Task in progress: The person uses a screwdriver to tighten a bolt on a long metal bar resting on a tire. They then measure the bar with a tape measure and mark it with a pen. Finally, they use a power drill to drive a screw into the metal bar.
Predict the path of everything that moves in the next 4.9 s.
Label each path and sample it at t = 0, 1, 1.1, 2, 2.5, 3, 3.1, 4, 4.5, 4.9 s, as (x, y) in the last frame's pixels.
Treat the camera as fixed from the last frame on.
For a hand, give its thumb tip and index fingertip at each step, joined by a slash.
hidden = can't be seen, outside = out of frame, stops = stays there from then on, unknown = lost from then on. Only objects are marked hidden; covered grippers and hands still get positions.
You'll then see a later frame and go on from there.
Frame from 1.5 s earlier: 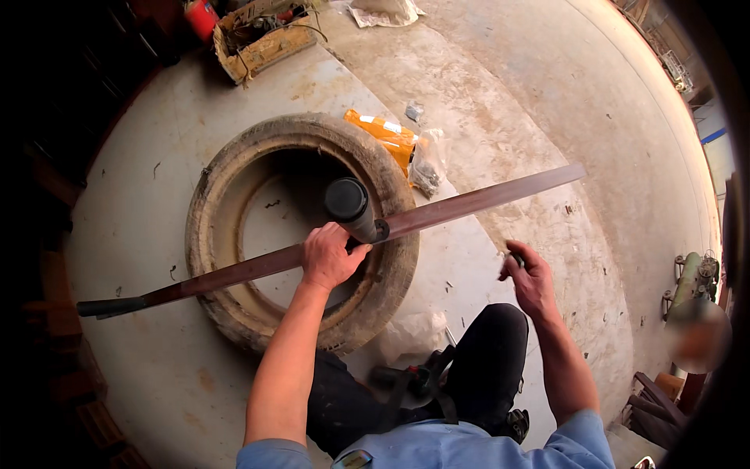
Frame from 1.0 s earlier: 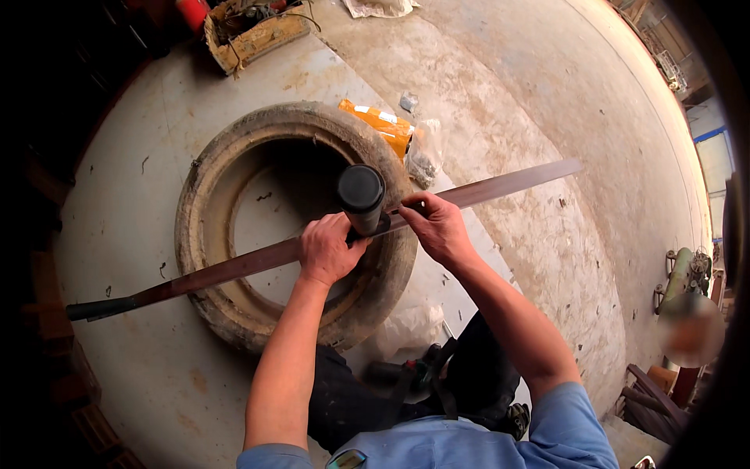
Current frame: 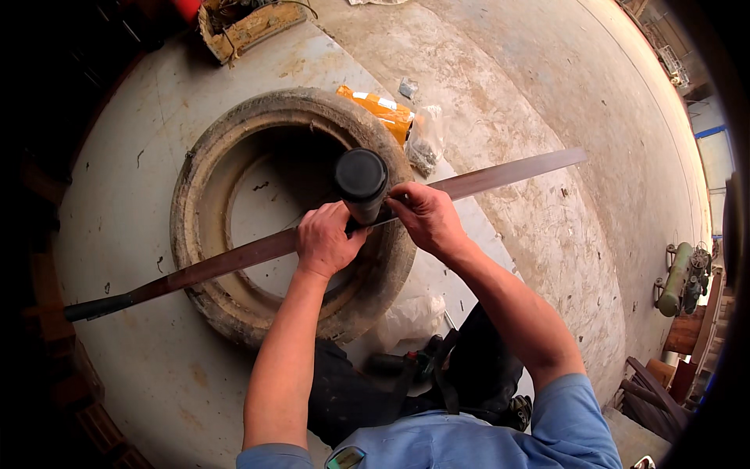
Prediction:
long curved reddish-brown bar: (346, 223) (343, 224) (344, 223) (341, 225) (337, 224) (334, 226) (334, 226) (327, 229) (322, 229) (319, 231)
black cylindrical leg with mounting plate: (363, 189) (372, 186) (373, 185) (376, 184) (383, 180) (384, 178) (384, 176) (385, 176) (393, 176) (394, 178)
small dark marking pen: (400, 199) (403, 202) (402, 206) (396, 210) (399, 210) (429, 223) (432, 226) (407, 244) (425, 183) (358, 189)
left hand: (366, 226)/(356, 217) (364, 227)/(356, 211) (364, 227)/(356, 211) (364, 226)/(358, 209) (366, 225)/(359, 208) (366, 226)/(358, 205) (366, 227)/(357, 205) (354, 233)/(344, 203) stops
right hand: (391, 203)/(393, 198) (393, 208)/(397, 202) (397, 211)/(399, 205) (390, 214)/(394, 208) (393, 213)/(396, 208) (426, 227)/(428, 221) (430, 229)/(432, 224) (406, 249)/(405, 242) (412, 162)/(409, 159) (366, 183)/(361, 173)

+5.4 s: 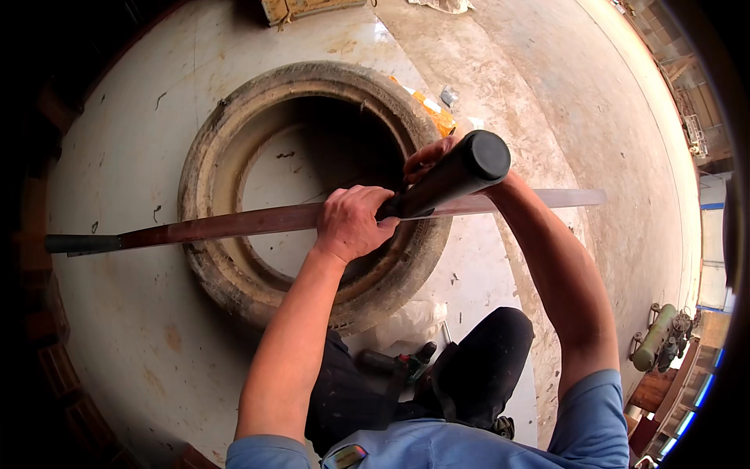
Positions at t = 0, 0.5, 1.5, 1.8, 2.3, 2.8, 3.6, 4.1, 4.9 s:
long curved reddish-brown bar: (352, 212) (349, 212) (344, 213) (346, 212) (346, 213) (334, 214) (330, 214) (330, 214) (350, 211)
black cylindrical leg with mounting plate: (445, 179) (450, 183) (456, 182) (458, 182) (456, 182) (461, 181) (463, 178) (463, 178) (446, 178)
small dark marking pen: hidden hidden hidden hidden (426, 234) (411, 227) (405, 222) (409, 224) hidden
right hand: (416, 182)/(407, 173) (424, 194)/(407, 177) (408, 182)/(402, 180) (444, 171)/(437, 169) (427, 244)/(423, 229) (411, 235)/(411, 221) (403, 227)/(404, 220) (405, 227)/(404, 217) (422, 212)/(441, 168)

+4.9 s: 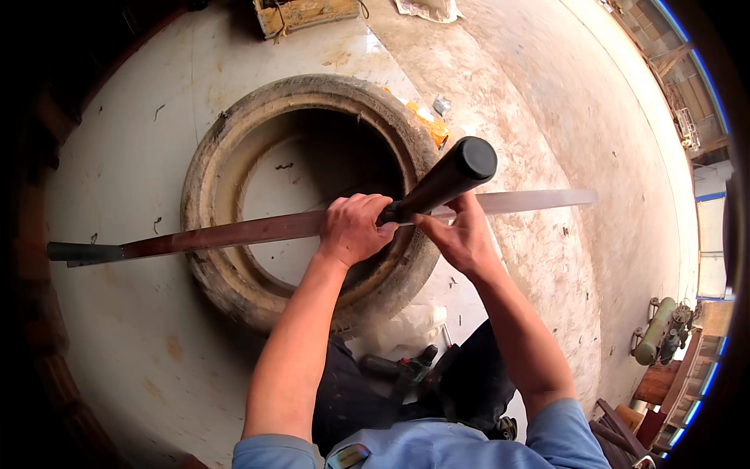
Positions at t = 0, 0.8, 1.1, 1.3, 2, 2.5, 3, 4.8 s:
long curved reddish-brown bar: (349, 218) (356, 218) (339, 203) (345, 188) (361, 138) (362, 134) (323, 161) (338, 195)
black cylindrical leg with mounting plate: (439, 184) (596, 272) (531, 334) (518, 347) (503, 344) (504, 341) (512, 350) (512, 350)
green and black cordless drill: (400, 366) (400, 366) (400, 366) (400, 366) (400, 366) (400, 366) (400, 366) (440, 365)
left hand: (388, 222)/(387, 203) (386, 231)/(385, 183) (374, 230)/(380, 185) (363, 225)/(372, 179) (352, 216)/(358, 170) (349, 213)/(357, 167) (356, 221)/(362, 173) (475, 349)/(476, 343)
right hand: (418, 216)/(435, 174) (581, 284)/(585, 278) (525, 343)/(532, 340) (510, 356)/(518, 350) (497, 356)/(507, 346) (501, 353)/(507, 346) (510, 348)/(518, 338) (546, 294)/(544, 291)

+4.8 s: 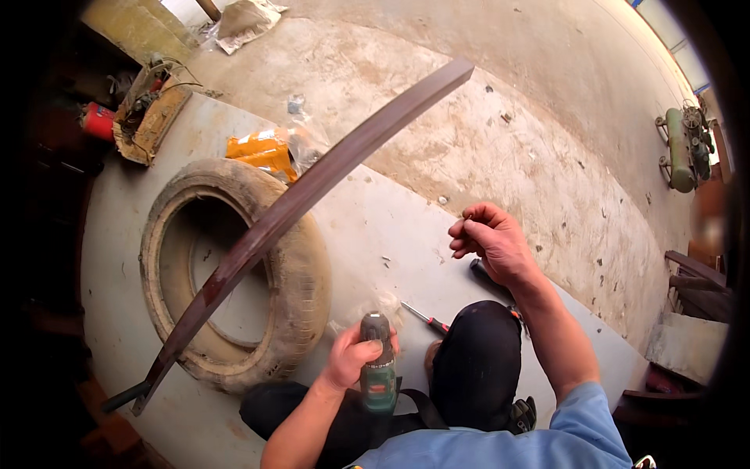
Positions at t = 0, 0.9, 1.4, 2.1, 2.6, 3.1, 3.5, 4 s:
green and black cordless drill: (377, 366) (367, 346) (371, 346) (379, 345) (368, 332) (374, 362) (330, 392) (342, 425)
small thin metal bit: (464, 220) (369, 283) (385, 305) hidden hidden hidden hidden hidden
left hand: (380, 346)/(394, 333) (384, 326)/(382, 309) (395, 332)/(366, 279) (403, 318)/(373, 265) (394, 304)/(370, 258) (378, 341)/(380, 303) (312, 379)/(329, 370) (331, 414)/(348, 396)
right hand: (464, 227)/(461, 223) (377, 266)/(375, 271) (397, 288)/(394, 296) (409, 304)/(407, 308) (415, 287)/(414, 290) (399, 322)/(393, 324) (321, 366)/(321, 370) (327, 385)/(327, 387)

